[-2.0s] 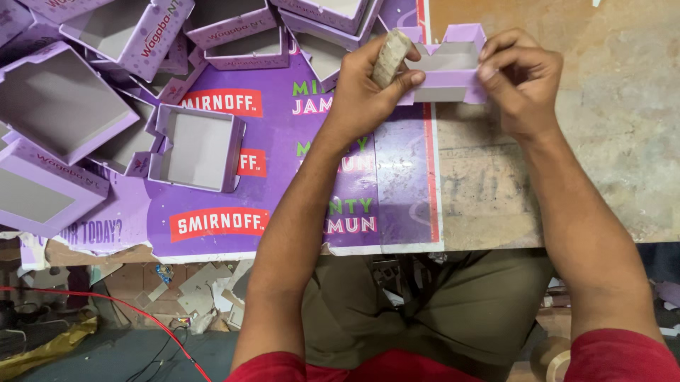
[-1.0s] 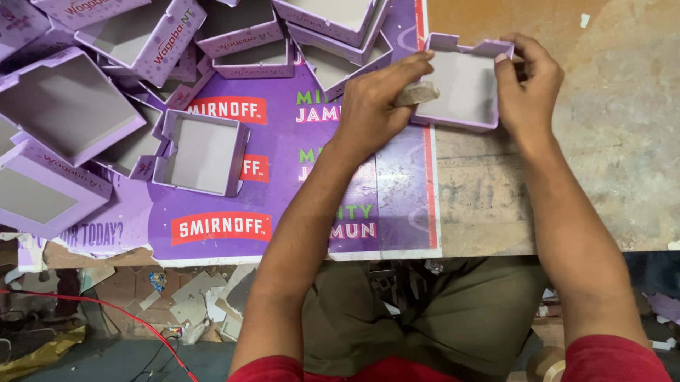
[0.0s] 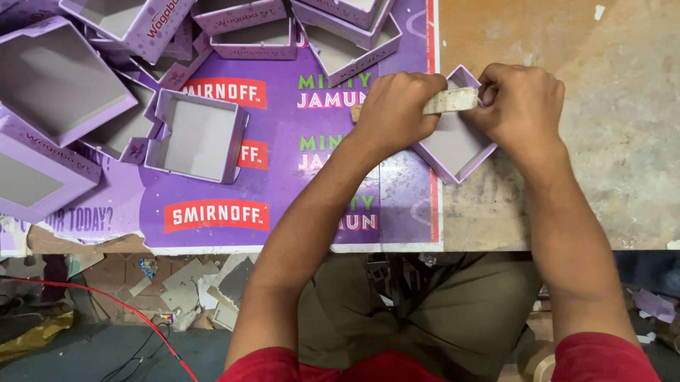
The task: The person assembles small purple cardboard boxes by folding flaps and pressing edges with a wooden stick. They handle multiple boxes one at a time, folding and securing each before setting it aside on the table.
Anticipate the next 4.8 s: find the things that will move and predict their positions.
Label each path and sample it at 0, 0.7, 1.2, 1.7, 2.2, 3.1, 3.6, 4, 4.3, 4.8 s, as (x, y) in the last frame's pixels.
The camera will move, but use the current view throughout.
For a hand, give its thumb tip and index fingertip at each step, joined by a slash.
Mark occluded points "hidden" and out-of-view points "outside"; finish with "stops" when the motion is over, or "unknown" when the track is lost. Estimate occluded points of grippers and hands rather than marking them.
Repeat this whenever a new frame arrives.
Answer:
right hand: (465, 101)/(480, 91) (477, 98)/(480, 78) (475, 100)/(478, 81) (473, 94)/(476, 80) (472, 96)/(475, 82) (476, 106)/(466, 54) (476, 111)/(468, 62) (477, 110)/(469, 60) (485, 104)/(473, 76) (487, 97)/(480, 84)

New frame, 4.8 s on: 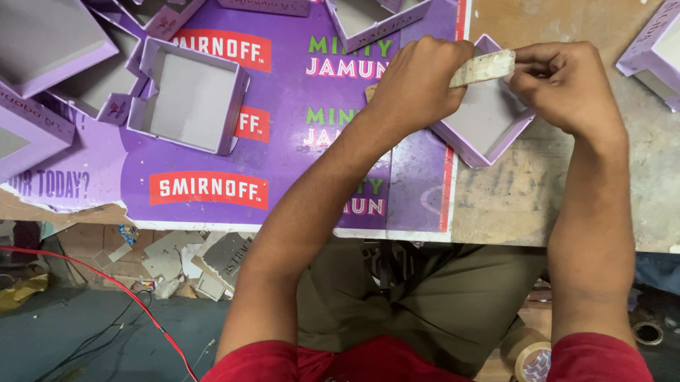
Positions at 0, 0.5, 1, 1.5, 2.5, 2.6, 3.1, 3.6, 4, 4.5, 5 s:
flat wooden stick: (450, 76) (443, 67) (434, 65) (431, 69) (428, 69) (429, 67) (424, 69) (431, 75) (434, 75) stops
small purple cardboard box: (484, 104) (474, 123) (466, 132) (461, 133) (456, 133) (458, 133) (459, 127) stops
left hand: (456, 78)/(461, 68) (454, 79)/(456, 63) (453, 75)/(444, 77) (453, 75)/(445, 75) (450, 75)/(443, 76) (449, 78)/(442, 80) (440, 71)/(437, 71) (450, 85)/(445, 68) stops
right hand: (513, 76)/(507, 60) (499, 97)/(488, 81) (474, 113)/(479, 87) (483, 120)/(480, 89) (465, 109)/(484, 89) (467, 102)/(484, 86) (509, 75)/(518, 61) (497, 93)/(501, 72) (498, 102)/(494, 87) (489, 101)/(492, 83) (488, 95)/(485, 79)

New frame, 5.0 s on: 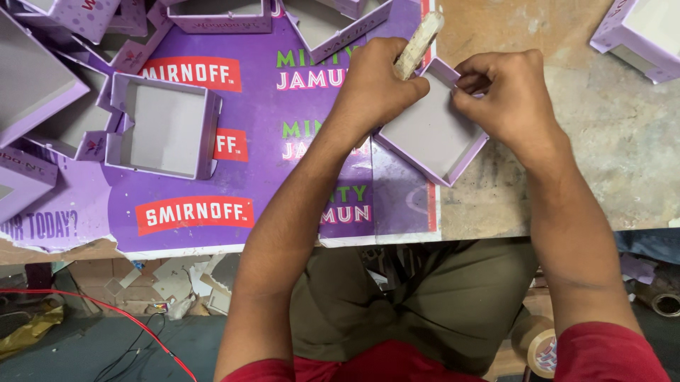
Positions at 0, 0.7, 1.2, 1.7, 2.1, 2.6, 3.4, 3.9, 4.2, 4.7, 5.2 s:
flat wooden stick: (402, 72) outside (369, 8) (407, 70) (431, 68) (444, 58) hidden hidden hidden hidden (452, 57)
small purple cardboard box: (438, 122) outside outside stops
small purple cardboard box: (642, 34) outside outside outside outside outside outside outside outside outside outside
left hand: (420, 85)/(409, 70) outside outside (441, 46)/(432, 23) (458, 75)/(453, 38) (445, 69)/(464, 23) (441, 9)/outside (490, 69)/(510, 34) (467, 41)/(489, 7) (469, 66)/(496, 33) (467, 45)/outside
right hand: (457, 90)/(453, 74) (644, 17)/(653, 1) outside outside (515, 4)/outside outside outside outside outside outside outside

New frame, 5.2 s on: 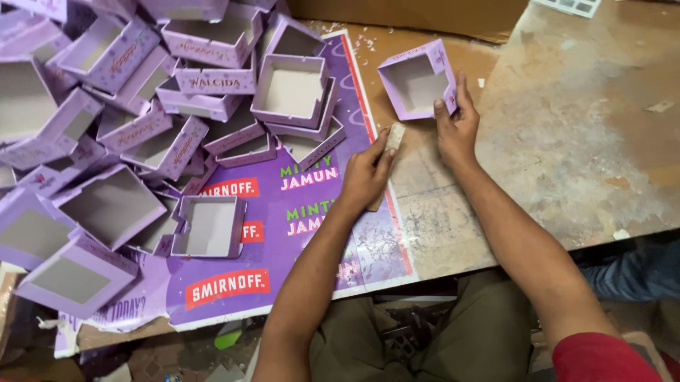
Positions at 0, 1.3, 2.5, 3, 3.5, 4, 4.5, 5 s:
flat wooden stick: (387, 161) hidden (375, 174) (359, 149) (370, 162) (361, 154) (368, 139) (400, 77)
small purple cardboard box: (419, 81) (386, 122) (404, 112) (404, 134) (399, 118) (412, 126) (420, 113) (420, 112)
left hand: (392, 153)/(387, 128) (395, 171)/(399, 156) (386, 155)/(392, 147) (362, 144)/(361, 141) (383, 158)/(372, 146) (374, 149)/(365, 139) (365, 138)/(368, 137) (403, 73)/(408, 59)
right hand: (440, 100)/(459, 75) (405, 131)/(411, 122) (418, 119)/(423, 106) (431, 117)/(423, 118) (435, 105)/(442, 94) (392, 170)/(402, 148) (430, 114)/(416, 109) (434, 115)/(412, 93)

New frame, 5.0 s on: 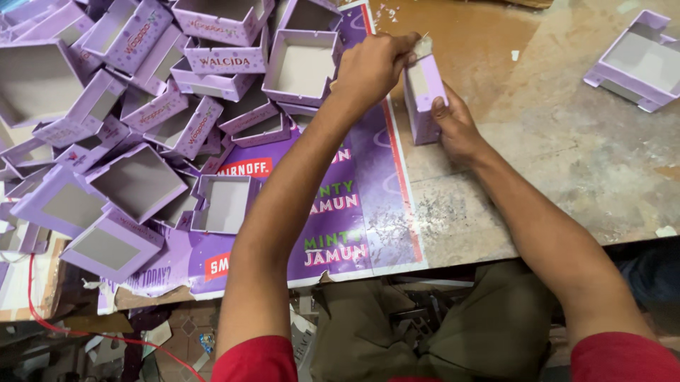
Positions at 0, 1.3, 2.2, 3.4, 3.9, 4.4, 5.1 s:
flat wooden stick: (404, 56) (362, 93) (385, 133) (359, 116) (371, 110) (366, 104) (370, 116)
small purple cardboard box: (425, 95) (408, 106) (402, 111) (448, 76) hidden hidden hidden
left hand: (407, 52)/(414, 36) (359, 104)/(357, 82) (381, 144)/(386, 121) (352, 135)/(348, 107) (366, 125)/(360, 99) (364, 124)/(356, 98) (368, 128)/(365, 118)
right hand: (437, 99)/(419, 74) (409, 151)/(411, 97) (404, 156)/(425, 81) (448, 103)/(480, 65) unknown

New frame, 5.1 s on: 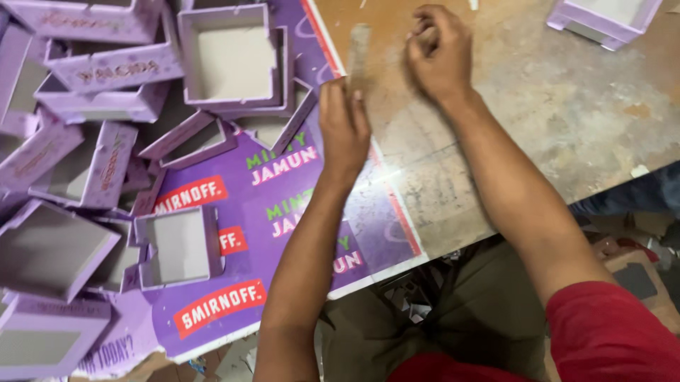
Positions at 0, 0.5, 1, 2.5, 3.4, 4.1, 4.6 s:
flat wooden stick: (355, 76) (361, 94) (356, 72) (370, 75) (391, 89) (394, 88) (399, 92)
left hand: (355, 93)/(350, 81) (371, 92)/(358, 73) (365, 86)/(363, 80) (375, 91)/(373, 83) (382, 110)/(382, 87) (383, 110)/(385, 88) (386, 113)/(389, 90)

